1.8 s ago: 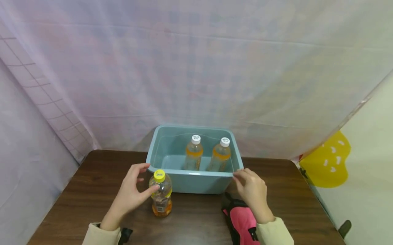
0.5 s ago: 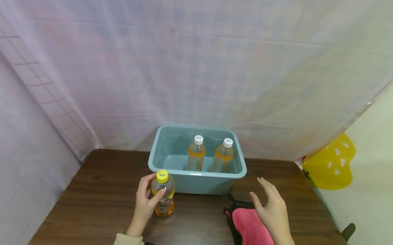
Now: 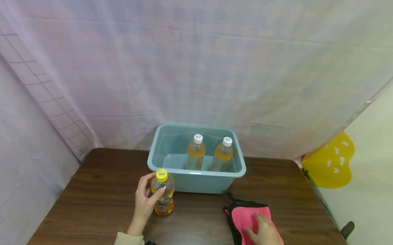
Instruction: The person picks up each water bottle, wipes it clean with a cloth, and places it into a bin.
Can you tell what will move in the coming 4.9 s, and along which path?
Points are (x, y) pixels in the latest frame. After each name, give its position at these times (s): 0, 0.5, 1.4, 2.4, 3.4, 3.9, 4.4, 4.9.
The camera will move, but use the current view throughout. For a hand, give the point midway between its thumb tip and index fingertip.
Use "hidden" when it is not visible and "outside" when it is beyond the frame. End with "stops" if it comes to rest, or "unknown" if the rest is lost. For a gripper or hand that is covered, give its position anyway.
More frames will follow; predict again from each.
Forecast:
pink and black cloth: (247, 220) (247, 220) (246, 220) (244, 216) (212, 200) (190, 187) (178, 186) (175, 186)
right hand: (253, 218) (250, 220) (250, 219) (253, 217) (221, 198) (202, 185) (187, 182) (183, 181)

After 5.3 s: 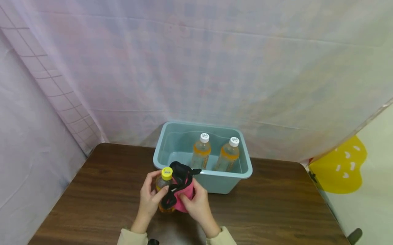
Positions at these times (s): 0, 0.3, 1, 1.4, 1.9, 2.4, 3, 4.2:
pink and black cloth: (181, 189) (181, 190) (181, 196) (179, 206) (179, 206) (179, 195) (177, 191) (179, 210)
right hand: (186, 185) (186, 187) (186, 193) (185, 200) (185, 199) (185, 191) (185, 189) (184, 204)

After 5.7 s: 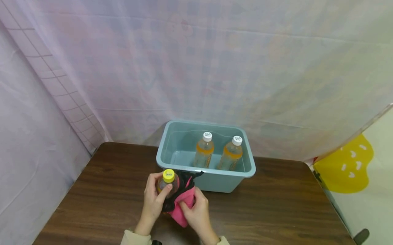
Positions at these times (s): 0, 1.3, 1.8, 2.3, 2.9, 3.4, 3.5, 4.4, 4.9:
yellow-capped plastic bottle: (168, 186) (170, 195) (170, 197) (167, 189) (168, 191) (170, 192) (170, 192) (170, 192) (164, 181)
pink and black cloth: (182, 199) (192, 216) (193, 214) (183, 194) (183, 196) (179, 211) (179, 212) (182, 201) (177, 191)
right hand: (187, 193) (196, 210) (198, 209) (189, 191) (187, 193) (186, 203) (186, 205) (185, 198) (184, 187)

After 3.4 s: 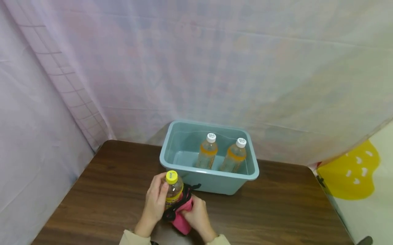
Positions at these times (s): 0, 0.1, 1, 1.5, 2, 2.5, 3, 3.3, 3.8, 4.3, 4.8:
yellow-capped plastic bottle: (173, 192) (173, 192) (172, 192) (167, 180) (172, 190) (174, 193) (173, 193) (170, 190) (169, 180) (172, 192) (173, 194)
pink and black cloth: (181, 212) (181, 213) (185, 202) (180, 191) (183, 203) (181, 214) (181, 212) (183, 200) (181, 193) (183, 205) (182, 217)
right hand: (188, 204) (188, 206) (188, 198) (187, 187) (189, 198) (188, 207) (187, 205) (188, 195) (188, 188) (189, 199) (188, 208)

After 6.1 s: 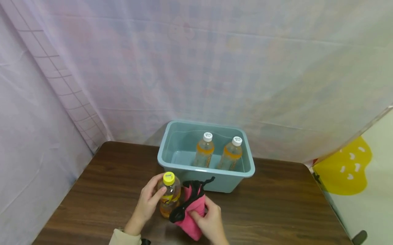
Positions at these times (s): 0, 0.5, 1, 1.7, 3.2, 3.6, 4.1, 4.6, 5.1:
yellow-capped plastic bottle: (170, 195) (167, 184) (169, 185) (172, 192) (168, 214) (168, 183) (170, 192) (172, 194) (173, 194)
pink and black cloth: (191, 208) (182, 193) (182, 193) (183, 207) (176, 187) (180, 190) (184, 199) (181, 213) (181, 214)
right hand: (196, 203) (187, 189) (187, 192) (187, 203) (183, 183) (187, 187) (189, 196) (188, 205) (187, 206)

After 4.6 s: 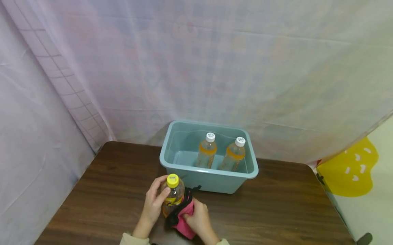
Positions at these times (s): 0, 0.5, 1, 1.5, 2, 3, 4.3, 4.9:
yellow-capped plastic bottle: (174, 195) (175, 195) (171, 193) (169, 184) (172, 194) (172, 196) (170, 189) (168, 190)
pink and black cloth: (184, 214) (184, 215) (185, 201) (180, 191) (186, 203) (187, 219) (184, 193) (183, 195)
right hand: (191, 206) (190, 207) (190, 197) (187, 188) (191, 199) (193, 211) (191, 190) (189, 192)

